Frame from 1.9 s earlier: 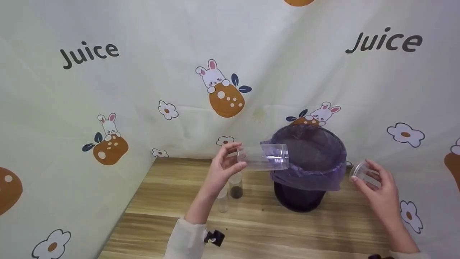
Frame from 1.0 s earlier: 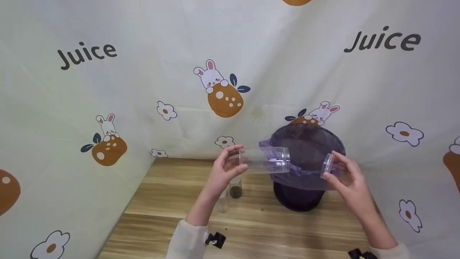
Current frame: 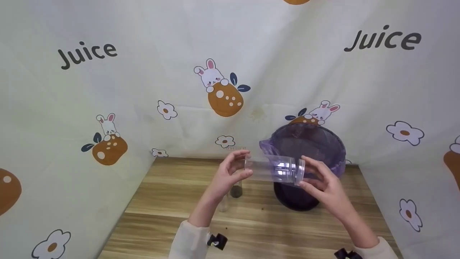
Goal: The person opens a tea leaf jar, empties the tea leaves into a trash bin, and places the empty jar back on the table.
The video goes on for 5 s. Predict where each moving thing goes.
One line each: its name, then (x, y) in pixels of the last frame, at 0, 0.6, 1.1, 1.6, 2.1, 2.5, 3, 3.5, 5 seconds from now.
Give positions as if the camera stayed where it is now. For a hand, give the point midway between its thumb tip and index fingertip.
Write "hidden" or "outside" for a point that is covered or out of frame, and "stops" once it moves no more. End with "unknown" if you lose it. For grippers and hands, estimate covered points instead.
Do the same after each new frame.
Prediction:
large empty clear plastic jar: (270, 168) (272, 172) (272, 174) (272, 175) (272, 177) (271, 178) (273, 180) stops
large clear plastic jar lid: (300, 172) (296, 174) (296, 177) (295, 178) (295, 180) (294, 180) (295, 183) stops
left hand: (248, 164) (251, 167) (252, 168) (251, 170) (252, 173) (251, 174) stops
right hand: (298, 172) (294, 175) (294, 179) (292, 181) (291, 181) (293, 181) (294, 184) stops

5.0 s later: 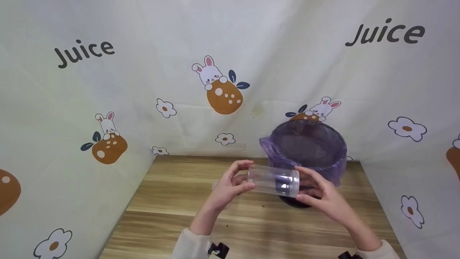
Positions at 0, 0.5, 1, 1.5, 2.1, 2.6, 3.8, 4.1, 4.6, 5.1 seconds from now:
large empty clear plastic jar: (272, 181) (273, 182) (273, 182) (273, 183) (273, 183) (273, 184) (272, 186) (272, 187) stops
left hand: (252, 176) (252, 178) (252, 181) (252, 182) (253, 181) (254, 184) (257, 188) (259, 189) (260, 191) (264, 193)

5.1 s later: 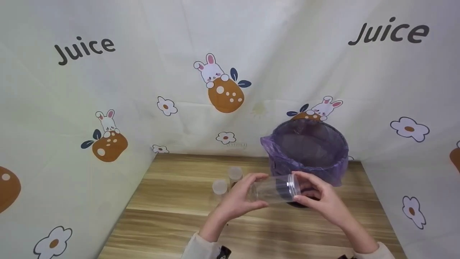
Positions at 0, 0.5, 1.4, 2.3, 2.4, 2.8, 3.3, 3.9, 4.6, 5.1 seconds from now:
large empty clear plastic jar: (272, 189) (271, 189) (259, 176) (240, 168) (239, 168) (233, 167) (223, 164) (212, 165) (195, 171) (191, 178)
large clear plastic jar lid: (294, 187) (291, 185) (273, 165) (251, 153) (250, 153) (243, 151) (230, 147) (216, 148) (192, 158) (189, 168)
left hand: (265, 192) (264, 192) (250, 181) (235, 174) (233, 174) (227, 172) (219, 169) (207, 170) (194, 176) (190, 183)
right hand: (292, 186) (291, 184) (313, 167) (336, 156) (335, 157) stops

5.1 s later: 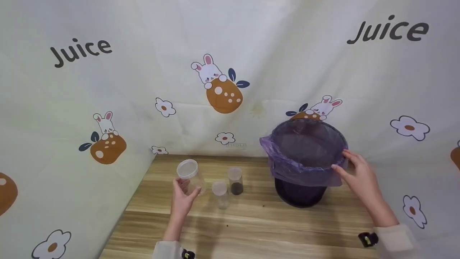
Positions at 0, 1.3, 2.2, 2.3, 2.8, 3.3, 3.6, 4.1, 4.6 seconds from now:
large empty clear plastic jar: (190, 179) (192, 196) (192, 199) (193, 199) (196, 200) (197, 198) stops
large clear plastic jar lid: (188, 169) (190, 188) (189, 191) (189, 191) (194, 192) (195, 191) stops
left hand: (189, 185) (189, 199) (189, 204) (189, 204) (191, 205) (192, 203) (194, 202) (187, 191) (194, 177)

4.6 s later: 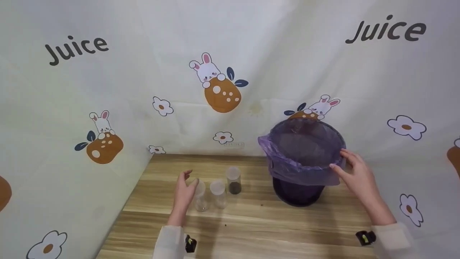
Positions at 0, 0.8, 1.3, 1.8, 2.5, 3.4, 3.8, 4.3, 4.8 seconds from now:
small clear lidded jar with tea leaves: (234, 181) (234, 181) (234, 181) (235, 181) (237, 184) (242, 175) (247, 169) (250, 167) (251, 166)
left hand: (192, 177) (223, 171) (231, 174) (232, 177) (234, 179) (237, 168) (242, 162) (245, 159) (247, 161)

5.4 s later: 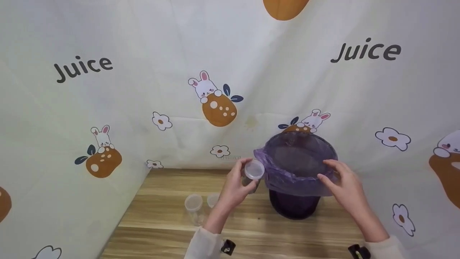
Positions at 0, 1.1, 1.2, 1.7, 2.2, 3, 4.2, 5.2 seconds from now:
small clear lidded jar with tea leaves: (252, 176) (263, 182) (264, 182) (265, 183) (267, 179) (267, 178) (267, 181) (265, 182)
left hand: (251, 172) (267, 182) (268, 183) (269, 184) (253, 183) (251, 181) (250, 181) (248, 183)
right hand: (318, 171) (274, 180) (272, 181) (272, 183) (280, 177) (283, 172) (282, 176) (282, 177)

